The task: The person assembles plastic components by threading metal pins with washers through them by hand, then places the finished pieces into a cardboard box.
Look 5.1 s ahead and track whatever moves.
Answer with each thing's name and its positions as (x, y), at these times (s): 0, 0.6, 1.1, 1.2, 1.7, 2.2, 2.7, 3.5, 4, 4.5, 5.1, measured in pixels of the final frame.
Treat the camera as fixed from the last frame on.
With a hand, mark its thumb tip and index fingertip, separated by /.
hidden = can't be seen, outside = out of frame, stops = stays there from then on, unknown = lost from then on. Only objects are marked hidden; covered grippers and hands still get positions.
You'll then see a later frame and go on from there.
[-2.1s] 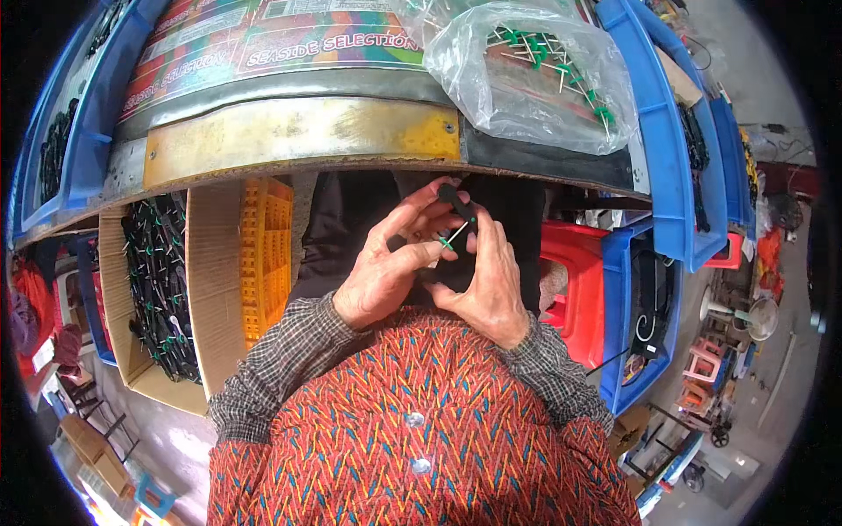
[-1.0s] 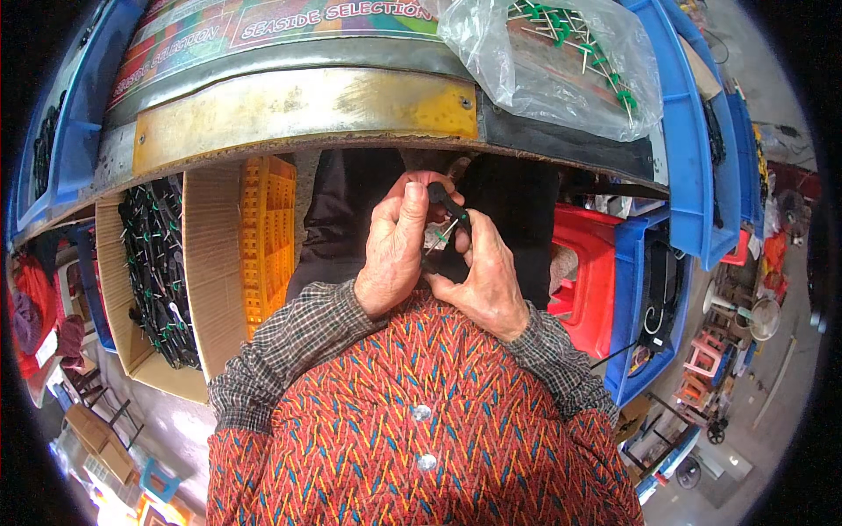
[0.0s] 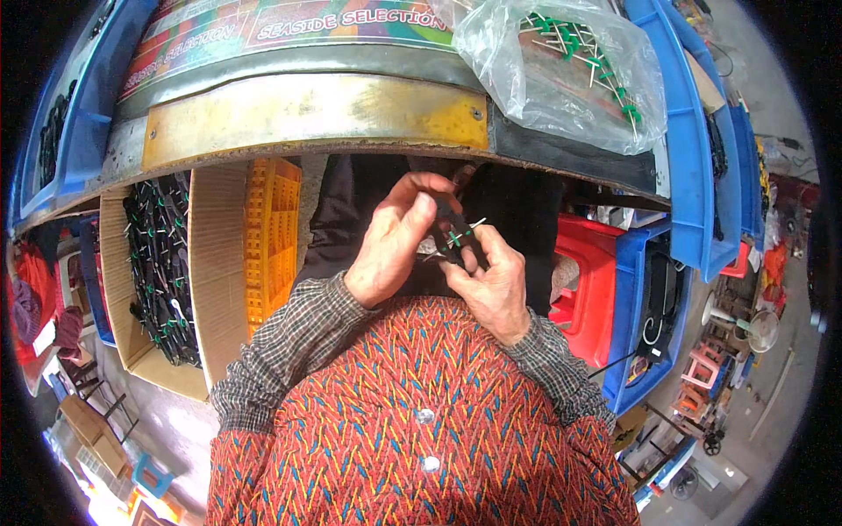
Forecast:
black plastic drawing compass with green-wheeled metal pin: (453, 238) (446, 237) (437, 243) (436, 244) (432, 244) (430, 243) (423, 242) (439, 234) (442, 227) (448, 222) (452, 214)
left hand: (427, 192)/(446, 187) (433, 229)/(437, 205) (428, 215)/(434, 211) (427, 215)/(433, 211) (425, 215)/(431, 211) (426, 214)/(431, 213) (418, 211)/(424, 215) (423, 251)/(427, 233) (420, 236)/(421, 224) (423, 237)/(425, 221) (429, 234)/(432, 220)
right hand: (446, 266)/(458, 238) (465, 249)/(452, 254) (453, 254)/(441, 264) (453, 256)/(440, 264) unknown

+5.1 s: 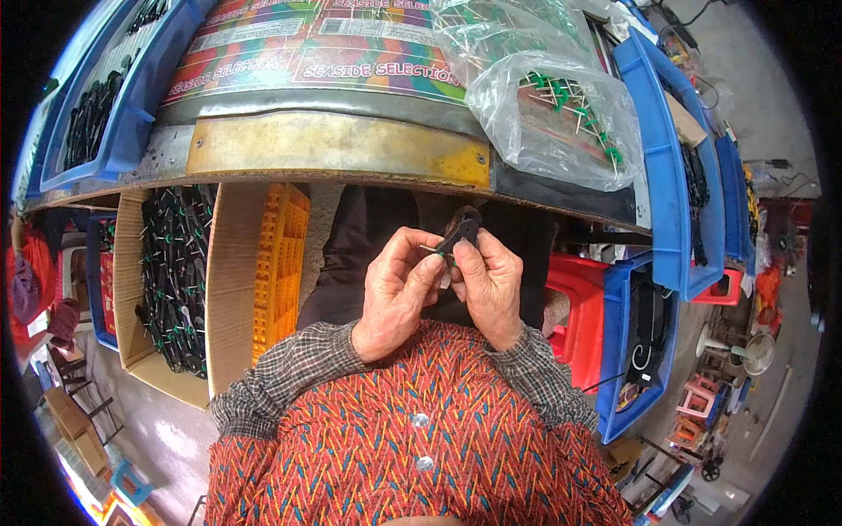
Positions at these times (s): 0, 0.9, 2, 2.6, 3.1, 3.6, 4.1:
black plastic drawing compass with green-wheeled metal pin: (457, 243) (463, 243) (467, 245) (470, 249) (479, 255) (480, 261) (481, 264)
left hand: (437, 259)/(440, 248) (443, 256)/(444, 242) (451, 260)/(446, 246) (450, 263)/(447, 249) (455, 272)/(453, 255) (455, 277)/(449, 261) (451, 279)/(446, 264)
right hand: (446, 253)/(452, 253) (450, 257)/(465, 249) (458, 258)/(467, 247) (460, 262)/(471, 251) (467, 274)/(475, 254) (466, 277)/(473, 262) (475, 280)/(473, 268)

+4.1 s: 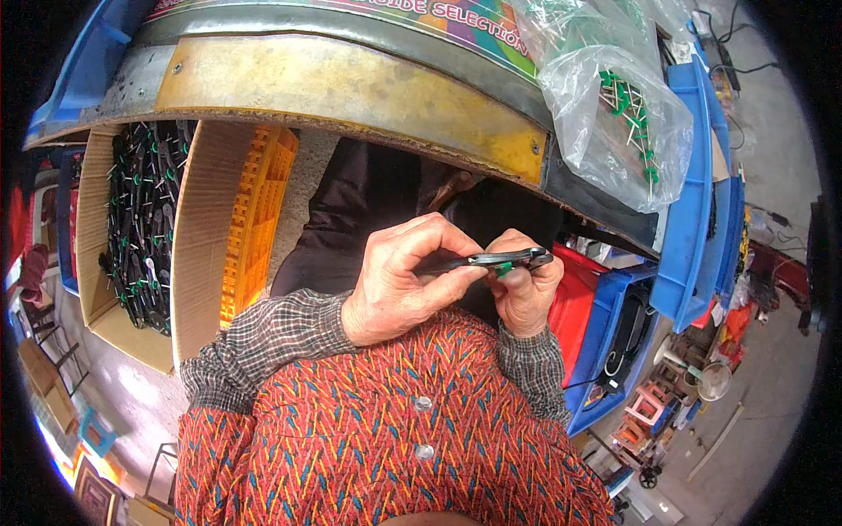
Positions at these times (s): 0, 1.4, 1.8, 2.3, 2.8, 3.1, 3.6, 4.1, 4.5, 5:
black plastic drawing compass with green-wheeled metal pin: (504, 262) (506, 263) (506, 262) (503, 261) (502, 258) (502, 258) (500, 255) (496, 250) (486, 253) (467, 250)
left hand: (468, 273)/(466, 255) (477, 276)/(471, 257) (475, 277)/(469, 255) (470, 273)/(465, 254) (471, 272)/(466, 253) (470, 270)/(465, 252) (468, 268)/(463, 250) (465, 266)/(460, 240) (464, 264)/(478, 236) (458, 260)/(465, 244)
right hand: (496, 280)/(490, 260) (496, 282)/(497, 255) (498, 282)/(497, 255) (497, 281)/(493, 259) (493, 279)/(494, 252) (492, 275)/(493, 253) (491, 282)/(493, 254) (492, 269)/(492, 251) (474, 267)/(481, 252) (468, 267)/(471, 234)

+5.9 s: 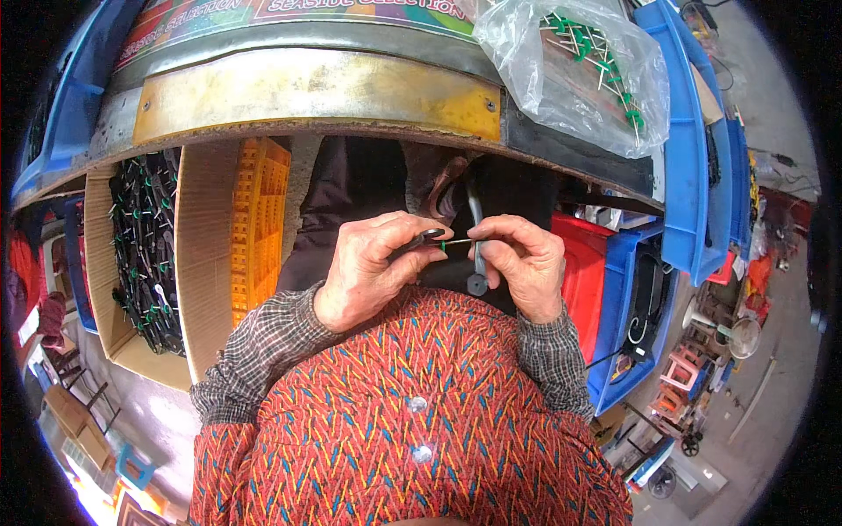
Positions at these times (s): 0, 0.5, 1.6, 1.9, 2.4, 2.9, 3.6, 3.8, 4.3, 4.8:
black plastic drawing compass with green-wheeled metal pin: (449, 242) (454, 243) (464, 245) (462, 245) (461, 248) (474, 250) (460, 252) stops
left hand: (436, 250)/(445, 231) (438, 255)/(444, 233) (451, 253)/(454, 242) (449, 253)/(453, 242) (445, 257)/(450, 242) (426, 272)/(455, 254) (442, 258)/(452, 243) stops
right hand: (481, 244)/(474, 232) (483, 251)/(484, 231) (485, 256)/(491, 241) (481, 257)/(489, 241) (476, 260)/(485, 242) (479, 256)/(477, 248) (482, 259)/(494, 225) (493, 247)/(483, 228) (493, 257)/(480, 234) (478, 249)/(474, 248)

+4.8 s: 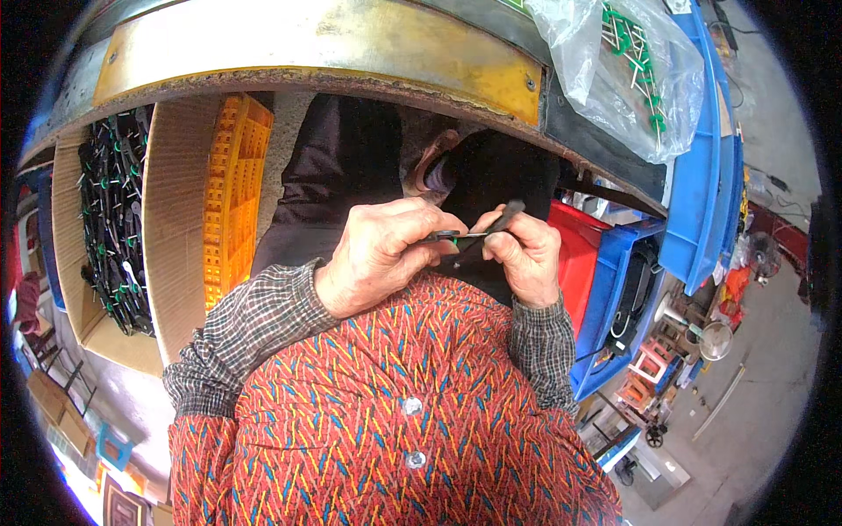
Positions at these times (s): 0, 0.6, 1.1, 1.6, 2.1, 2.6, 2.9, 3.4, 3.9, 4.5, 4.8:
black plastic drawing compass with green-wheeled metal pin: (460, 237) (454, 217) (449, 214) (445, 205) (443, 201) (440, 203) (437, 205) (428, 212) (434, 200) (424, 207) (422, 207)
left hand: (442, 240)/(455, 229) (438, 205)/(451, 209) (433, 197)/(457, 172) (435, 194)/(460, 148) (443, 196)/(461, 129) (438, 163)/(460, 145) (431, 156)/(454, 153) (421, 152)/(434, 174) (418, 185)/(423, 176) stops
right hand: (485, 237)/(477, 233) (488, 222)/(467, 213) (486, 203)/(466, 210) (426, 246)/(471, 181) (410, 249)/(486, 153) (418, 243)/(467, 168) (414, 245)/(451, 182) (417, 245)/(434, 201) (421, 226)/(435, 213) (440, 221)/(426, 233) (436, 222)/(425, 233)

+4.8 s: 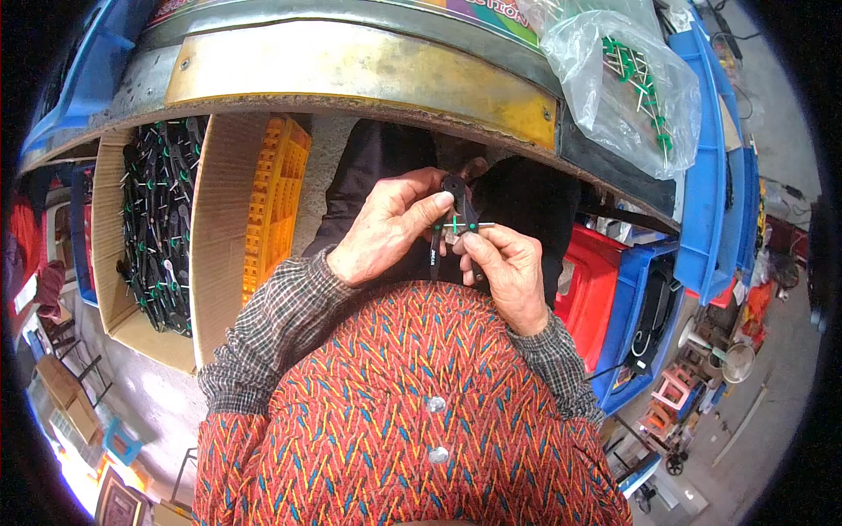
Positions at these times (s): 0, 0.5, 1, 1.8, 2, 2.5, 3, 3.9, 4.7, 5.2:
black plastic drawing compass with green-wheeled metal pin: (455, 224) (449, 224) (448, 227) (448, 231) (447, 228) (444, 230) (442, 232) (444, 230) (439, 230) (434, 228)
left hand: (450, 198)/(460, 196) (451, 194)/(458, 204) (454, 198)/(460, 213) (458, 202)/(465, 206) (456, 199)/(461, 203) (453, 197)/(457, 202) (453, 197)/(457, 205) (454, 198)/(459, 198) (443, 192)/(454, 197) (437, 190)/(447, 197)
right hand: (468, 236)/(457, 247) (460, 241)/(449, 252) (452, 233)/(450, 236) (444, 235)/(452, 233) (446, 237)/(453, 232) (443, 242)/(452, 243) (441, 239)/(440, 238) (443, 233)/(442, 233) (442, 251)/(445, 231) (452, 246)/(451, 233)

